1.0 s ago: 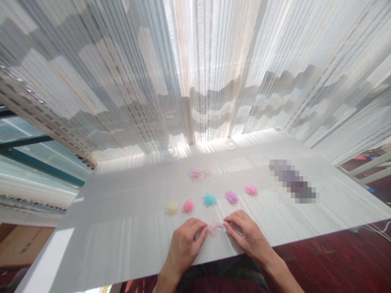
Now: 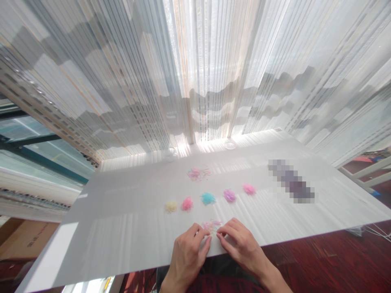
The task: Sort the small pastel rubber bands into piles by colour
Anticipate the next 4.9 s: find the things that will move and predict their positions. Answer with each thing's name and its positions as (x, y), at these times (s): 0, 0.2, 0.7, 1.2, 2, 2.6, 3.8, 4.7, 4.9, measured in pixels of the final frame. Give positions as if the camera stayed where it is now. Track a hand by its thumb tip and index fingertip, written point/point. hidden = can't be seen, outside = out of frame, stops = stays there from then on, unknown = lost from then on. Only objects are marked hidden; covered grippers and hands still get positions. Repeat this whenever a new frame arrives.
pale yellow rubber band: (214, 233) (214, 233) (212, 237) (212, 234) (212, 220) (210, 216) stops
left hand: (206, 236)/(209, 237) (205, 237)/(207, 240) (204, 238)/(209, 240) (207, 237)/(211, 238) (208, 230)/(209, 221) (207, 218)/(210, 218) (209, 219)/(211, 219) stops
right hand: (220, 234)/(218, 237) (218, 238)/(215, 238) (218, 240)/(215, 243) (217, 236)/(212, 237) (217, 221)/(214, 223) (214, 217)/(213, 218) stops

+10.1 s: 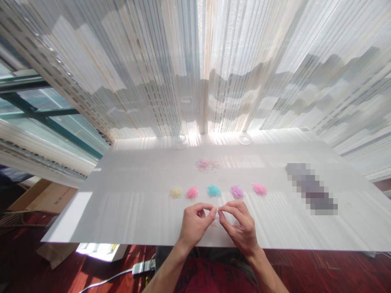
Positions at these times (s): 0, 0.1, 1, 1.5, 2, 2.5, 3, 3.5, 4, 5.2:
pale yellow rubber band: (218, 209) (218, 210) (213, 211) (218, 212) (215, 209) (212, 211) (214, 214) (215, 214) (215, 215) (217, 219)
left hand: (216, 209)/(216, 212) (217, 210)/(216, 213) (210, 211)/(212, 213) (215, 213)/(218, 212) (212, 212)/(215, 212) (211, 213)/(213, 213) (212, 219)/(214, 216) (212, 219)/(215, 217) (213, 218)/(217, 216) (214, 222)/(216, 222)
right hand: (222, 211)/(220, 210) (221, 210)/(219, 210) (226, 211)/(225, 216) (223, 212)/(220, 215) (218, 207)/(216, 206) (212, 210)/(211, 213) (214, 210)/(214, 216) (216, 210)/(217, 217) (216, 213)/(216, 218) (218, 220)/(217, 221)

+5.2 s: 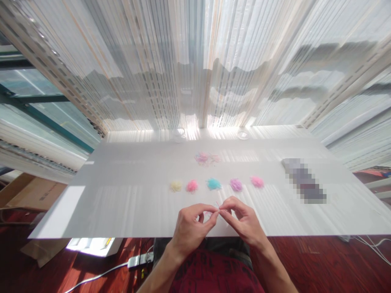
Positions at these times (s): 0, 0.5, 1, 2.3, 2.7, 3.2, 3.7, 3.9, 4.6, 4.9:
pale yellow rubber band: (219, 211) (219, 213) (218, 215) (216, 222) (215, 222) (214, 217) (213, 213) (213, 213) (213, 215) (213, 217)
left hand: (216, 214)/(218, 213) (215, 215)/(216, 215) (215, 217)/(216, 218) (212, 225)/(218, 224) (209, 224)/(213, 223) (210, 219)/(213, 222) (208, 217)/(211, 215) (209, 216)/(213, 215) (208, 218)/(212, 219) (209, 219)/(211, 221)
right hand: (220, 211)/(219, 213) (220, 211)/(218, 212) (219, 213)/(218, 218) (216, 222)/(217, 226) (217, 222)/(217, 225) (213, 216)/(215, 221) (213, 212)/(215, 218) (213, 213)/(214, 217) (213, 216)/(215, 221) (211, 217)/(214, 222)

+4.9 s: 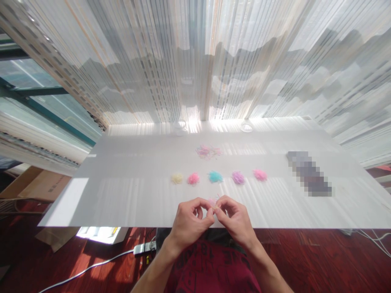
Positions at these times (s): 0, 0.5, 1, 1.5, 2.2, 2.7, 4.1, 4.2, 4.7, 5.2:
pale yellow rubber band: (214, 208) (213, 210) (214, 211) (214, 210) (215, 214) (214, 214) (220, 224) (219, 224) (225, 232) (223, 219)
left hand: (210, 210)/(212, 213) (212, 213)/(211, 214) (214, 214)/(213, 215) (213, 213)/(211, 215) (214, 216)/(213, 218) (210, 216)/(212, 216) (221, 225)/(214, 226) (220, 225)/(214, 225) (224, 228)/(217, 231) (218, 220)/(228, 216)
right hand: (212, 208)/(215, 213) (213, 207)/(215, 214) (214, 209)/(217, 215) (214, 207)/(216, 216) (216, 212)/(217, 218) (219, 214)/(214, 214) (217, 223)/(221, 224) (218, 224)/(221, 224) (230, 231)/(229, 233) (225, 218)/(224, 222)

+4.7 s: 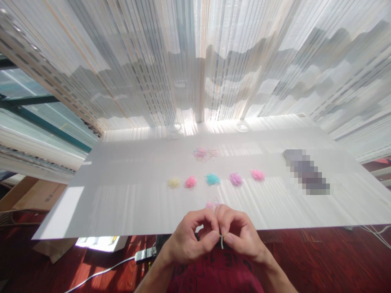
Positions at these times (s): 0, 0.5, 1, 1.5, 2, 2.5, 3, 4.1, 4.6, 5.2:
pale yellow rubber band: (221, 238) (220, 224) (217, 219) (218, 233) (215, 220) (214, 220) (223, 241) (217, 224) (218, 232) (213, 218)
left hand: (221, 233)/(214, 236) (214, 225)/(224, 221) (211, 221)/(217, 220) (211, 230)/(217, 233) (208, 221)/(215, 222) (208, 220)/(213, 221) (217, 236)/(217, 241) (210, 225)/(216, 228) (211, 230)/(214, 232) (207, 218)/(213, 219)
right hand: (225, 237)/(225, 238) (221, 223)/(221, 226) (217, 221)/(219, 222) (220, 230)/(221, 233) (218, 225)/(214, 217) (221, 219)/(217, 221) (229, 241)/(227, 244) (219, 224)/(220, 227) (221, 231)/(220, 233) (219, 217)/(214, 217)

